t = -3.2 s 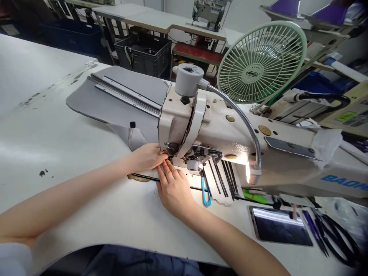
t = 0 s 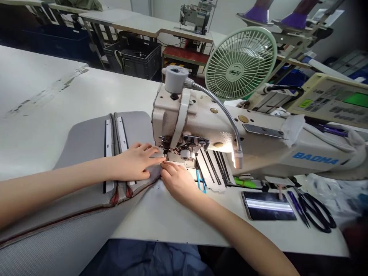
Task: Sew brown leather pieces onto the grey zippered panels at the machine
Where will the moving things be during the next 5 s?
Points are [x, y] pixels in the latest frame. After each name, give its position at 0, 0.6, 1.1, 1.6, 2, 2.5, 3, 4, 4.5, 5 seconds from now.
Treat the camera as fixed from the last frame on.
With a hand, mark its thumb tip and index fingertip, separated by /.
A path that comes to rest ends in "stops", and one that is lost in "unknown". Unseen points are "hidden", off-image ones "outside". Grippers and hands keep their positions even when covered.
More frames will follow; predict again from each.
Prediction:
grey panel with brown leather sewn on: [101, 180] [95, 174] [94, 175] [103, 167] [107, 164] [105, 164] [101, 165] [105, 164] [104, 166] [102, 163]
white plastic strip with black edge: hidden [206, 170] [251, 264] [152, 233] [152, 232] [152, 221] outside [147, 235] [147, 235] [149, 231]
left hand: [148, 169]/[161, 164] [150, 183]/[145, 185] [150, 177]/[145, 181] [152, 178]/[144, 181] [153, 177]/[146, 182] [151, 178]/[143, 181] [151, 180]/[143, 182] [154, 178]/[146, 183] [156, 179]/[147, 183] [158, 174]/[149, 178]
right hand: [166, 175]/[164, 173] [214, 184]/[213, 187] [212, 228]/[197, 221] [159, 189]/[155, 179] [158, 189]/[154, 180] outside outside [156, 195]/[152, 183] [156, 194]/[152, 183] [159, 189]/[155, 179]

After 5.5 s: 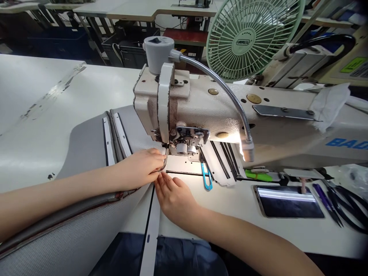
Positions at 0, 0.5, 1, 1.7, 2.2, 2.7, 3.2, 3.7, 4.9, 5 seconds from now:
grey panel with brown leather sewn on: [98, 161] [100, 158] [94, 147] [96, 156] [96, 150] [95, 151] [98, 147] [101, 139] [101, 132] [100, 130]
white plastic strip with black edge: [152, 228] [153, 226] [152, 239] [151, 219] [156, 205] [150, 213] [156, 205] [156, 194] hidden hidden
left hand: [158, 169]/[151, 175] [160, 161]/[154, 165] unknown
right hand: [160, 189]/[155, 179] [164, 180]/[157, 171] [130, 210]/[128, 190] [158, 199]/[157, 175] [148, 247]/[154, 196] [150, 213]/[151, 191] [161, 197]/[157, 185] [162, 187]/[159, 179] [163, 183]/[162, 184] [164, 178]/[163, 180]

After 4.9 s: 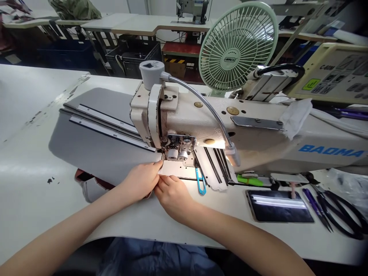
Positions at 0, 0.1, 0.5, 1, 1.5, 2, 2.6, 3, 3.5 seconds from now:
grey panel with brown leather sewn on: [101, 138] [100, 136] [102, 134] [104, 126] [106, 123] [109, 118] [113, 115] stops
left hand: [155, 172]/[161, 166] [156, 168]/[161, 165] [148, 183]/[156, 178] [148, 168]/[157, 167] [153, 165]/[159, 165] [154, 160]/[160, 161] [155, 157]/[159, 160] [156, 156]/[159, 159] [153, 148]/[154, 149]
right hand: [158, 187]/[157, 189] [159, 183]/[158, 185] [158, 188]/[157, 188] [161, 177]/[156, 173] [165, 172]/[161, 167] [168, 168]/[162, 162] [169, 166]/[160, 165] stops

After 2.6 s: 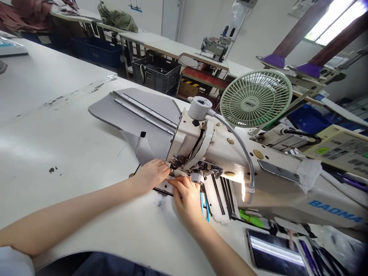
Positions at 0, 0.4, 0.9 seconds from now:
left hand: [165, 172]/[167, 175] [165, 171]/[166, 175] [165, 163]/[165, 163]

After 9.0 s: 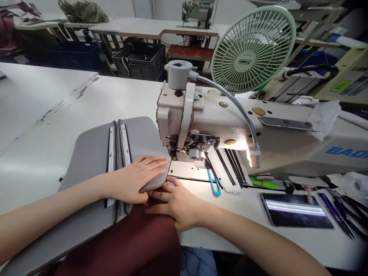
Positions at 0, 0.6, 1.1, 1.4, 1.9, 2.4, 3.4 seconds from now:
brown leather piece: [132, 245] [135, 240] [137, 238] [139, 240] [137, 241] [143, 238] [135, 228]
grey zippered panel: [106, 169] [111, 162] [113, 164] [114, 163] [113, 166] [114, 164] [113, 149]
left hand: [145, 193]/[166, 172] [145, 190]/[169, 171] [155, 185]/[171, 167] [154, 182]/[171, 167] [158, 180]/[167, 180] [166, 168]/[166, 173] [130, 172]/[142, 170]
right hand: [162, 222]/[146, 212] [163, 221]/[148, 210] [170, 211]/[155, 202] [171, 211]/[155, 201] [169, 214]/[154, 200] [174, 195]/[157, 186] [178, 201]/[161, 180]

